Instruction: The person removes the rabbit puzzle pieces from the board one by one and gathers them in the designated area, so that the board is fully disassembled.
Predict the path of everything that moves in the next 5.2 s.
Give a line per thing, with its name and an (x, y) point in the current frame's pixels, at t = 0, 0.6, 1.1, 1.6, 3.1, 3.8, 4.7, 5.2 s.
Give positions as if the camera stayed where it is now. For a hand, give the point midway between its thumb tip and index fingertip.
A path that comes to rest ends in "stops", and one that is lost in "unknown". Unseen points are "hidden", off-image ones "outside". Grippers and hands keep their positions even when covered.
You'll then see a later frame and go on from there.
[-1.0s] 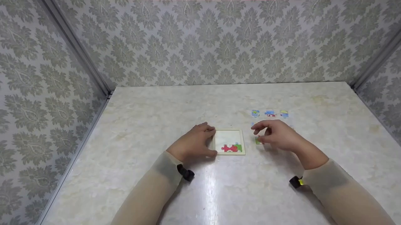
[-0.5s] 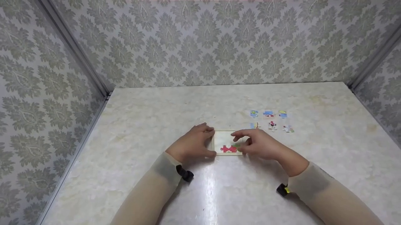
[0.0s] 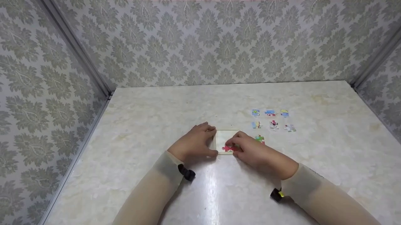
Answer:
red puzzle piece: (228, 149) (228, 149) (229, 148) (239, 138) (277, 141) hidden (279, 142) (279, 142)
right hand: (226, 148) (225, 148) (225, 145) (236, 138) (273, 139) (239, 140) (232, 148) (232, 147)

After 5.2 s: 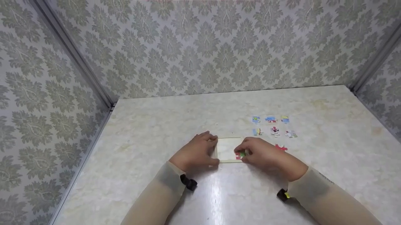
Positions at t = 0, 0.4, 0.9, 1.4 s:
green and red corner puzzle piece: (241, 155) (247, 156) (288, 137) (298, 149)
right hand: (234, 155) (242, 155) (279, 137) (289, 148)

